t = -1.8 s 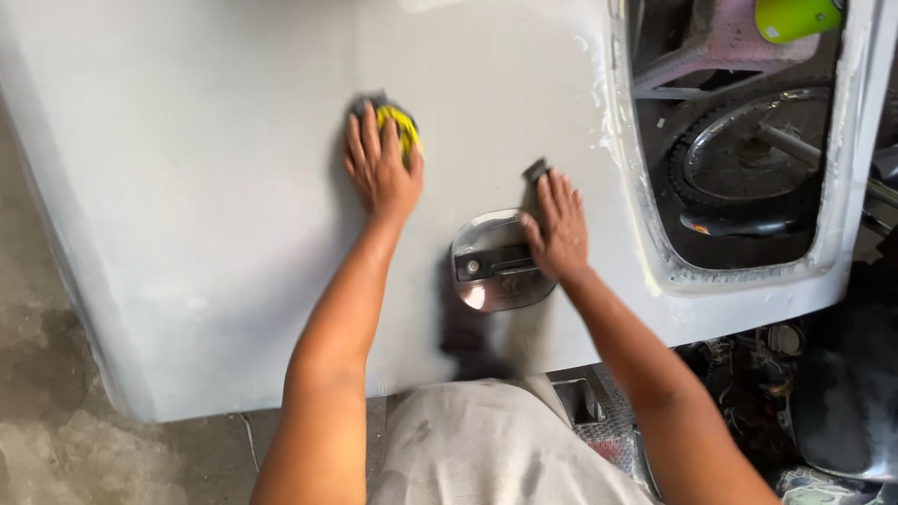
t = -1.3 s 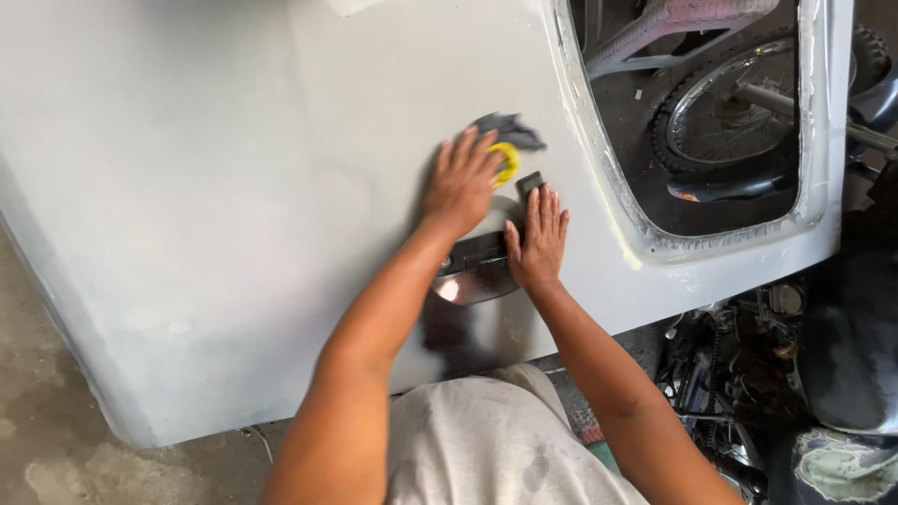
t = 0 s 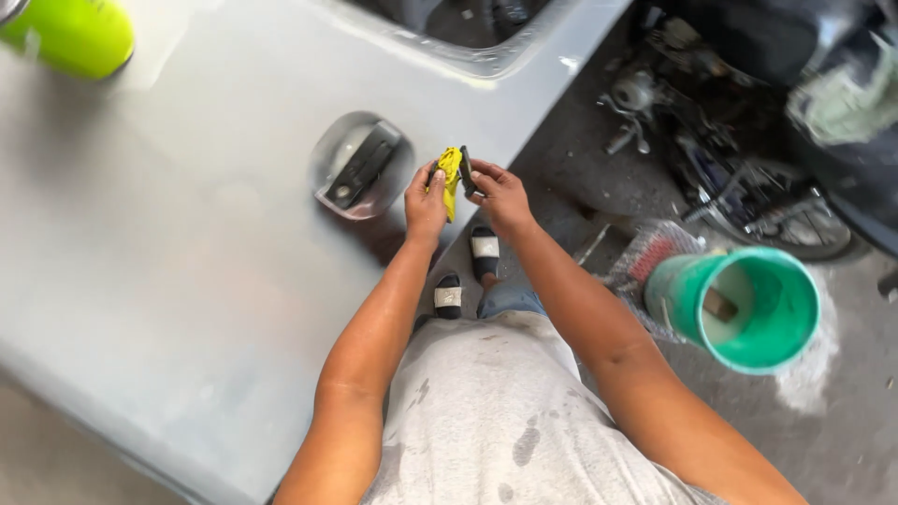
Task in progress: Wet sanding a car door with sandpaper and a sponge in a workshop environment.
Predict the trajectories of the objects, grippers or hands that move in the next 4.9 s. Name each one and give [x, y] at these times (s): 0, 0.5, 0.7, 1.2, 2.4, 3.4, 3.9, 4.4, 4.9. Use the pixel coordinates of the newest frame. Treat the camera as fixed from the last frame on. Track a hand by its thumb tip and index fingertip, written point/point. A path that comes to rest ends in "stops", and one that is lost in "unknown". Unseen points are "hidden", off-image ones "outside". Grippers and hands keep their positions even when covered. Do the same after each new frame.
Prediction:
yellow and grey rag: [449, 177] [749, 277] [863, 342] outside [832, 245] outside [828, 250] [858, 273] [844, 274]
small dark sandpaper block: [467, 171] [756, 292] [859, 356] outside [836, 267] outside [820, 273] outside [839, 287]
left hand: [441, 173]/[441, 160] [751, 273]/[753, 262] [865, 341]/[868, 327] outside [829, 257]/[822, 238] [892, 265]/[880, 269] [832, 261]/[834, 238] [827, 242]/[793, 248] [875, 258]/[843, 262]
right hand: [473, 174]/[467, 163] [762, 287]/[761, 274] [870, 351]/[868, 339] outside [842, 269]/[850, 263] outside [831, 274]/[830, 277] outside [852, 296]/[842, 290]

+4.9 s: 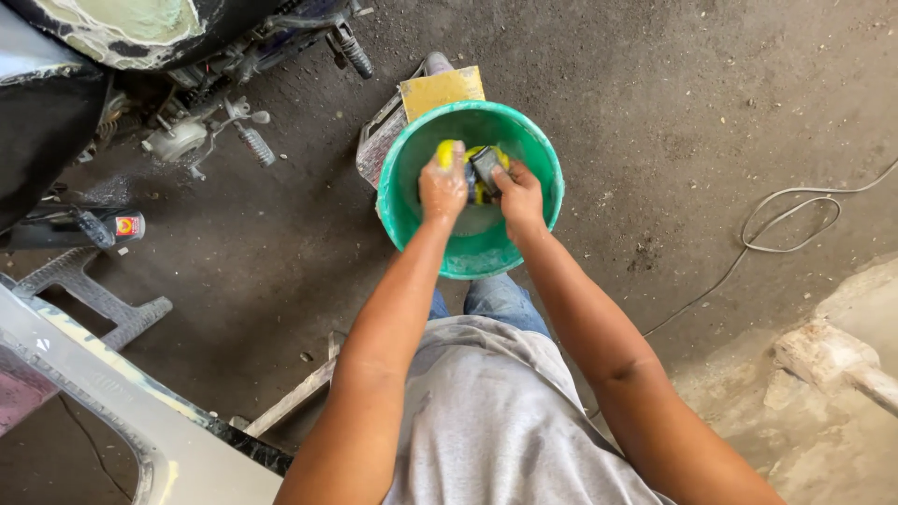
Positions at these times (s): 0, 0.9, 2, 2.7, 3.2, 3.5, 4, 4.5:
yellow and grey rag: [470, 164] [470, 178] [509, 168] [537, 198] [520, 249] [383, 324] [143, 475] [176, 424]
small dark sandpaper block: [487, 167] [491, 193] [538, 197] [554, 220] [546, 257] [419, 329] [180, 413] [143, 402]
left hand: [459, 143]/[460, 155] [471, 163]/[483, 166] [491, 145]/[504, 146] [557, 204]/[524, 193] [535, 254]/[516, 242] [395, 330]/[380, 315] [147, 476]/[136, 473] [200, 418]/[177, 411]
right hand: [500, 167]/[498, 156] [497, 198]/[495, 183] [544, 208]/[537, 196] [549, 197]/[539, 189] [539, 243]/[533, 229] [407, 321]/[395, 311] [183, 414]/[176, 404] [159, 401]/[145, 401]

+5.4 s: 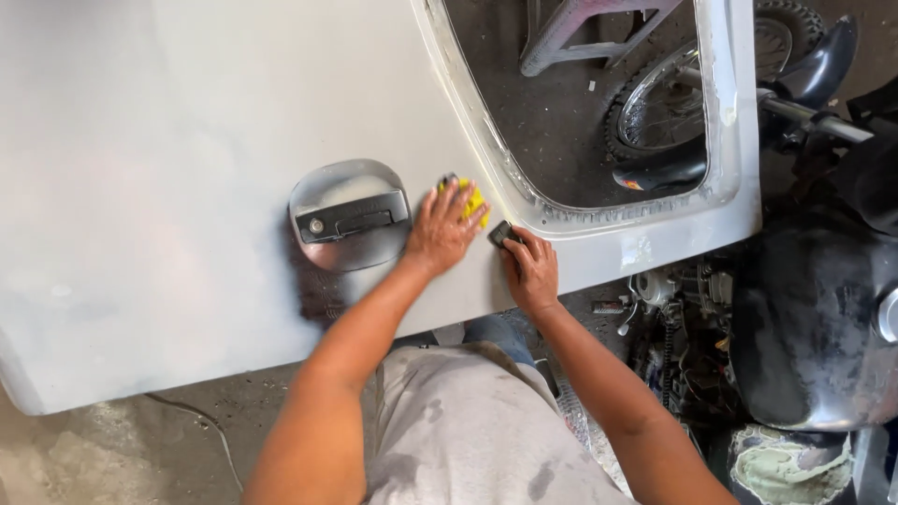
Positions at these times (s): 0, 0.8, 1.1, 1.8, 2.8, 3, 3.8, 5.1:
yellow and grey rag: [464, 202] [263, 153] [246, 192] [255, 159] [234, 163] [232, 161] stops
small dark sandpaper block: [502, 236] [423, 140] [288, 148] [402, 80] [305, 64] [300, 75] [247, 107] [281, 19]
left hand: [477, 227]/[486, 201] [290, 172]/[277, 144] [278, 208]/[263, 182] [282, 181]/[273, 153] [260, 178]/[244, 151] stops
right hand: [505, 256]/[506, 243] [432, 160]/[425, 146] [321, 167]/[298, 146] [398, 105]/[396, 83] [301, 123]/[306, 76] [311, 123]/[309, 79] [277, 136]/[262, 97] [273, 71]/[280, 28]

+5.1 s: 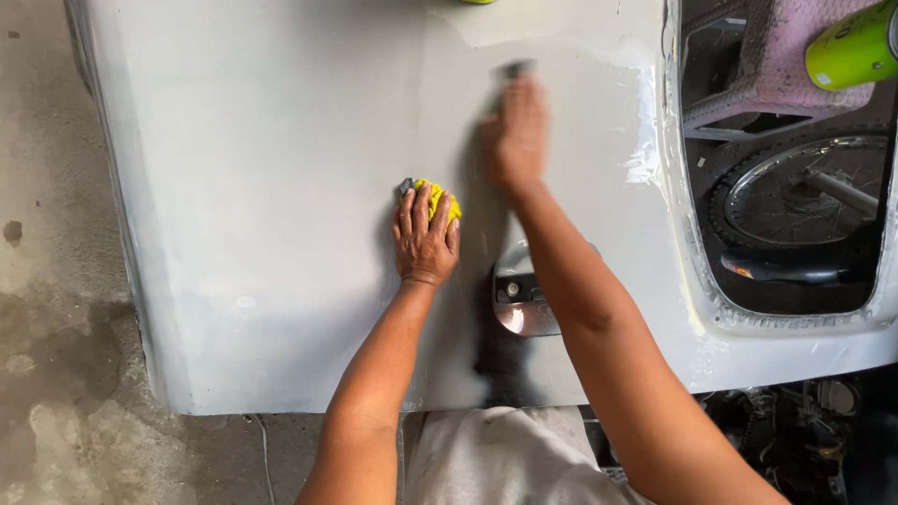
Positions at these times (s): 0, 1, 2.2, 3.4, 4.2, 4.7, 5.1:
yellow and grey rag: [432, 201] [431, 204] [433, 205] [436, 209] [444, 222] [439, 222] [437, 226]
small dark sandpaper block: [516, 74] [469, 216] [565, 137] [537, 143] [484, 230] [486, 244] [505, 187]
left hand: [455, 222]/[447, 193] [455, 223]/[445, 194] [454, 226]/[446, 196] [458, 227]/[441, 194] [464, 244]/[455, 211] [461, 243]/[448, 209] [458, 244]/[444, 211]
right hand: [488, 120]/[511, 82] [488, 257]/[480, 220] [533, 176]/[559, 143] [550, 185]/[536, 155] [476, 286]/[481, 240] [492, 294]/[492, 245] [494, 244]/[502, 199]

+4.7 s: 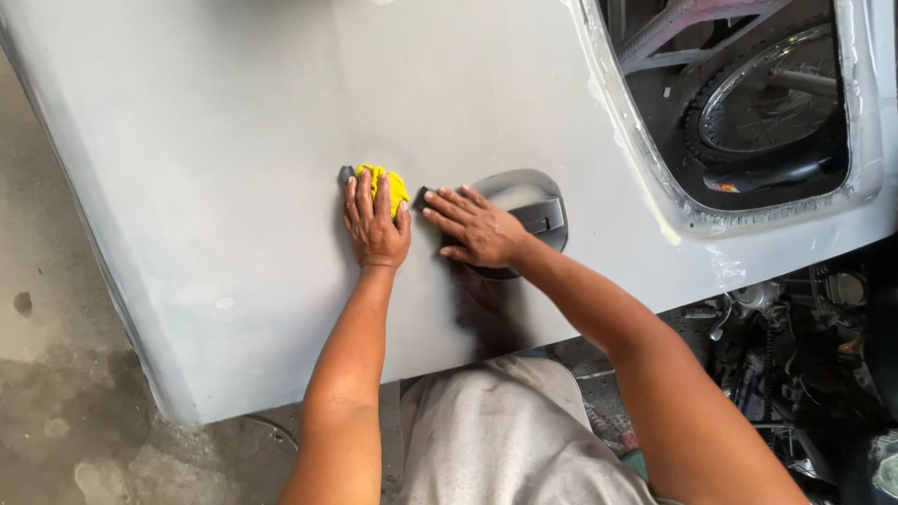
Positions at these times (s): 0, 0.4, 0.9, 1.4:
small dark sandpaper block: [425, 198] [432, 140] [463, 113] [452, 135]
left hand: [404, 204]/[382, 172] [401, 206]/[379, 175] [399, 209]/[373, 177] [391, 214]/[365, 184]
right hand: [442, 245]/[432, 199] [436, 199]/[432, 153] [448, 170]/[460, 122] [441, 200]/[446, 150]

